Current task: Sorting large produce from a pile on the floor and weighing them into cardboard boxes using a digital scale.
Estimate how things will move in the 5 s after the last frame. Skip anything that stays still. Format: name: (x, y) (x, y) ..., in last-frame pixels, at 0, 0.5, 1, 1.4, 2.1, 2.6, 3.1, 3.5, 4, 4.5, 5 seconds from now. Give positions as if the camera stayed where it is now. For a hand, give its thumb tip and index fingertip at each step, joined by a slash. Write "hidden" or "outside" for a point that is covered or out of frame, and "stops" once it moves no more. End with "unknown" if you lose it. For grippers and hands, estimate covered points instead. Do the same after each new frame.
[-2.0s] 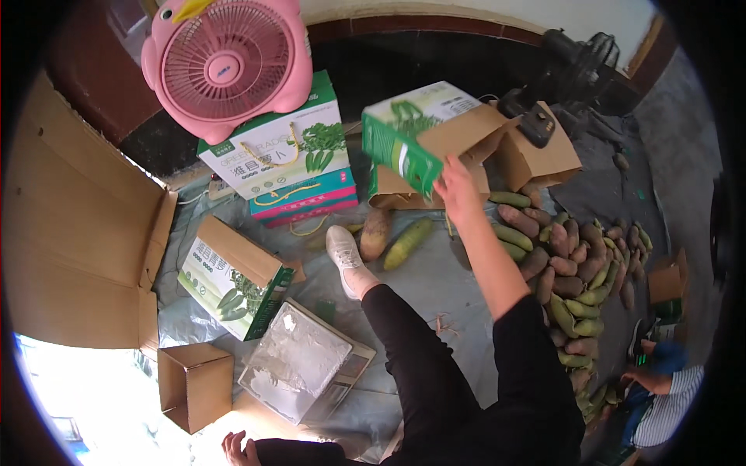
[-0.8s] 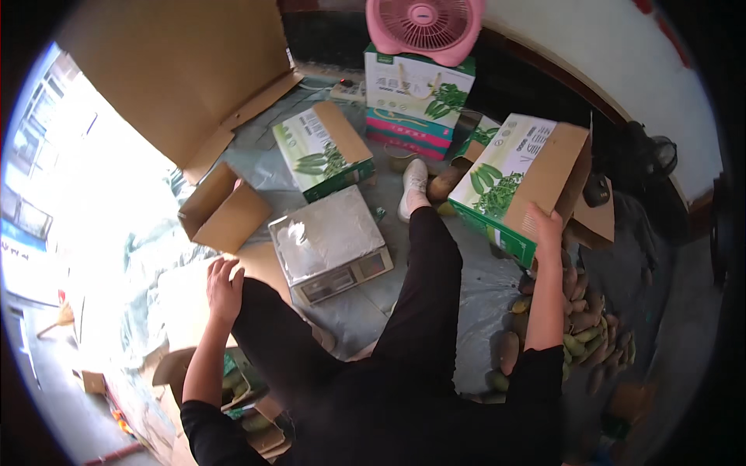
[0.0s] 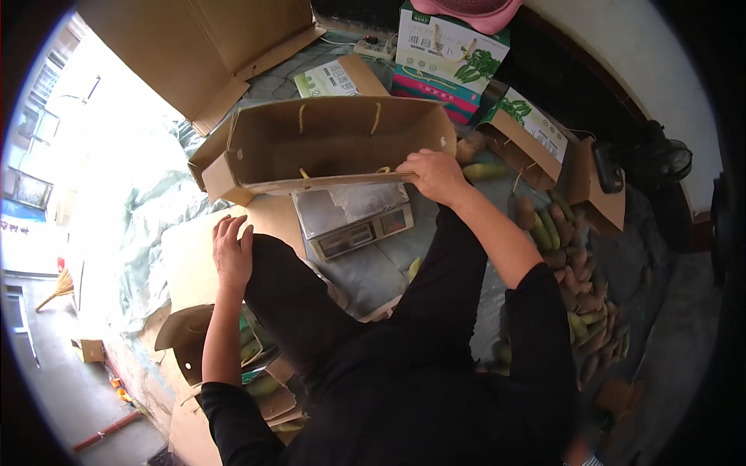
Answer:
green and white cardboard produce box: (332, 146) (333, 164) (337, 165) (337, 164) (316, 162) (308, 158) (299, 157) (301, 157) (305, 167) (326, 161) (341, 168)
long reddish-brown radish: (553, 276) (553, 276) (553, 276) (553, 276) (553, 276) (530, 310) (527, 319) (521, 326) (518, 325) (506, 298) (525, 190)
right hand: (408, 177)/(403, 172) (403, 172)/(396, 162) (505, 220)/(505, 212) (437, 333)/(439, 331) (487, 309)/(489, 305) (510, 318)/(524, 316) (487, 335)/(498, 320) (487, 334)/(487, 327) (489, 331)/(490, 324) (492, 312)/(509, 297) (523, 207)/(545, 186)

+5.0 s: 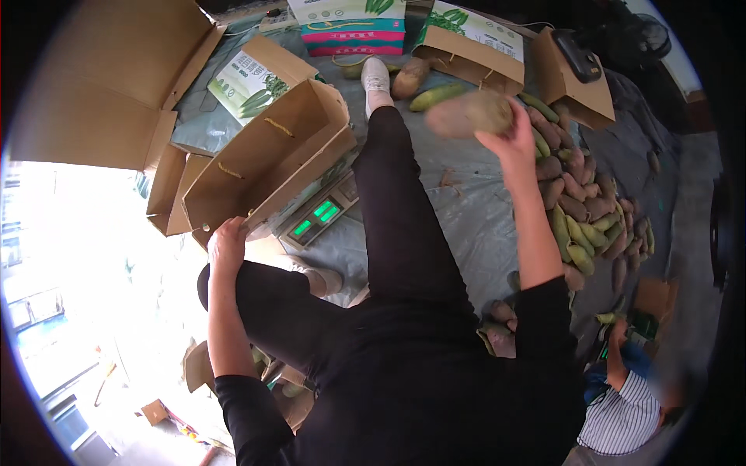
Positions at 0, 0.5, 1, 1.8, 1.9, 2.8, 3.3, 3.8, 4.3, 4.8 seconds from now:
green and white cardboard produce box: (270, 161) (264, 163) (263, 161) (252, 158) (256, 158) (258, 161) (262, 163) (267, 169) (271, 158) (262, 164)
long reddish-brown radish: (469, 115) (262, 146) hidden hidden hidden hidden hidden (273, 186) stops
green radish with thin root: (580, 259) (580, 259) (580, 259) (580, 259) (580, 259) (587, 247) (545, 172) (331, 82) hidden hidden
left hand: (244, 231)/(243, 222) (243, 225)/(243, 217) (238, 227)/(235, 221) (227, 223)/(225, 211) (233, 223)/(232, 210) (232, 225)/(230, 214) (233, 228)/(230, 217) (244, 229)/(244, 219) (245, 222)/(243, 215) (236, 224)/(232, 216)
right hand: (480, 133)/(502, 99) (275, 165)/(264, 129) (253, 171)/(248, 154) (552, 246)/(558, 244) (555, 250)/(561, 247) (574, 240)/(576, 235) (572, 168)/(574, 165) (378, 36)/(380, 27) (269, 154)/(262, 143) (456, 159)/(453, 156)

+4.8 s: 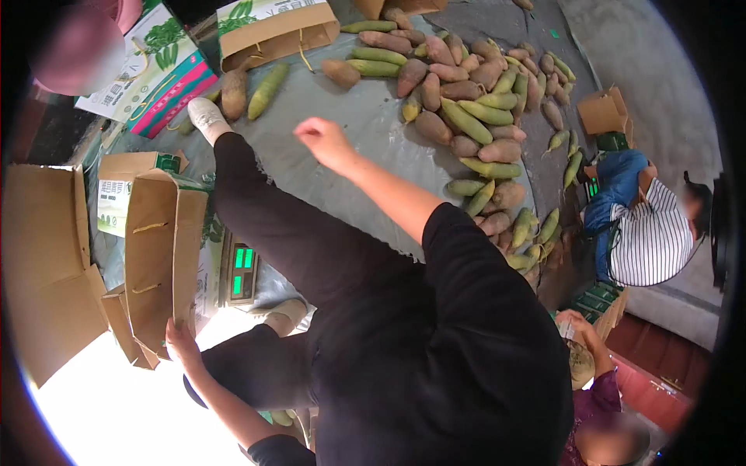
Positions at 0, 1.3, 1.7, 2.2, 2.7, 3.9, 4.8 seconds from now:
green radish: hidden hidden (365, 191) (375, 200) (374, 190) (179, 224) (179, 224)
right hand: (301, 135)/(298, 134) (330, 206)/(328, 205) (355, 204)/(353, 202) (381, 210)/(384, 193) (371, 209)/(374, 190) (180, 194)/(165, 175) (420, 211)/(417, 204)

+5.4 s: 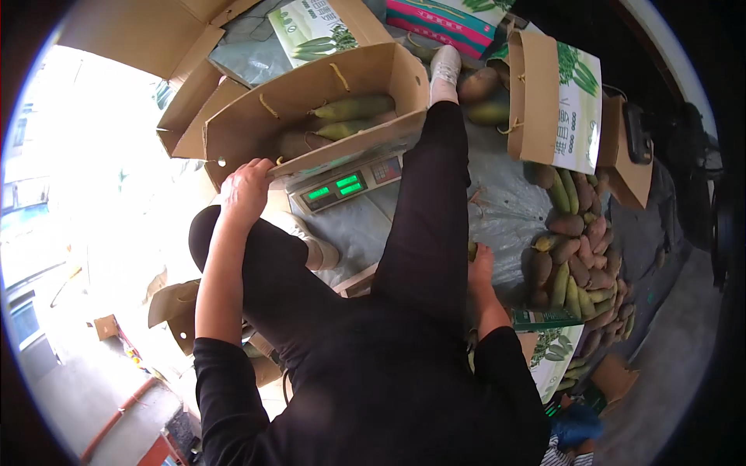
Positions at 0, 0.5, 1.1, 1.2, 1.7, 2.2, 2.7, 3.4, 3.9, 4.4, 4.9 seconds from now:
long green radish: (472, 250) (518, 150) (341, 123) stops
plump tan-brown radish: hidden hidden hidden hidden (463, 268) (462, 256) (468, 221) (478, 96) (279, 130) (295, 143) (295, 143)
right hand: (468, 259)/(478, 246) (527, 168)/(553, 152) (437, 133)/(445, 112) (452, 138)/(458, 121) (462, 239)/(466, 231) (457, 267)/(477, 252) (449, 253)/(466, 251) (463, 130)/(497, 75) (288, 146)/(280, 100) (485, 188)/(488, 178) (486, 283)/(489, 281)

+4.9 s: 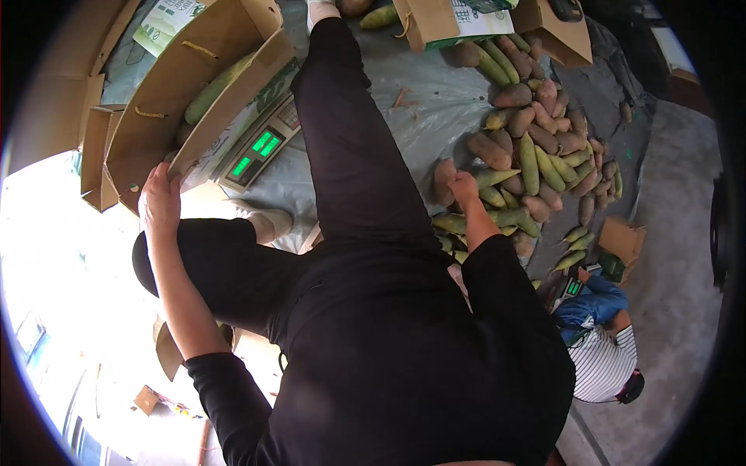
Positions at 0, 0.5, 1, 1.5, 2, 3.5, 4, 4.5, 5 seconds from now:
reddish-brown radish: (444, 182) (441, 181) (420, 174) (424, 170) (350, 3) hidden hidden hidden hidden
right hand: (449, 180)/(451, 178) (436, 181)/(448, 162) (412, 189)/(427, 173) (414, 180)/(428, 167) (354, 28)/outside (403, 160)/(401, 163) (388, 164)/(390, 165) (404, 168)/(405, 162) (460, 184)/(468, 178)

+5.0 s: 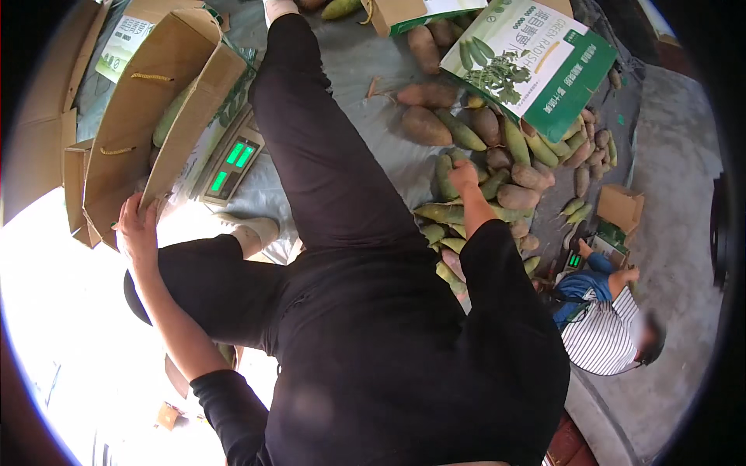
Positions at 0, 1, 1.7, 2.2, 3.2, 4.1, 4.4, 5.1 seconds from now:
green and white cardboard produce box: (166, 122) (159, 135) (147, 135) (144, 139) (146, 138) (161, 127) (159, 127) (154, 134)
green radish: (445, 177) (430, 177) (386, 17) (173, 130) stops
left hand: (150, 203)/(141, 195) (157, 200)/(148, 195) (157, 200)/(146, 194) (155, 201)/(144, 196) (152, 195)/(144, 193) (91, 232)/(88, 229) (125, 208)/(120, 205) (125, 210)/(128, 212)
right hand: (448, 170)/(456, 161) (432, 183)/(430, 171) (432, 29)/outside (250, 37)/(248, 16) (393, 122)/(391, 123) (232, 11)/outside (229, 21)/(226, 3) (204, 36)/(203, 28)

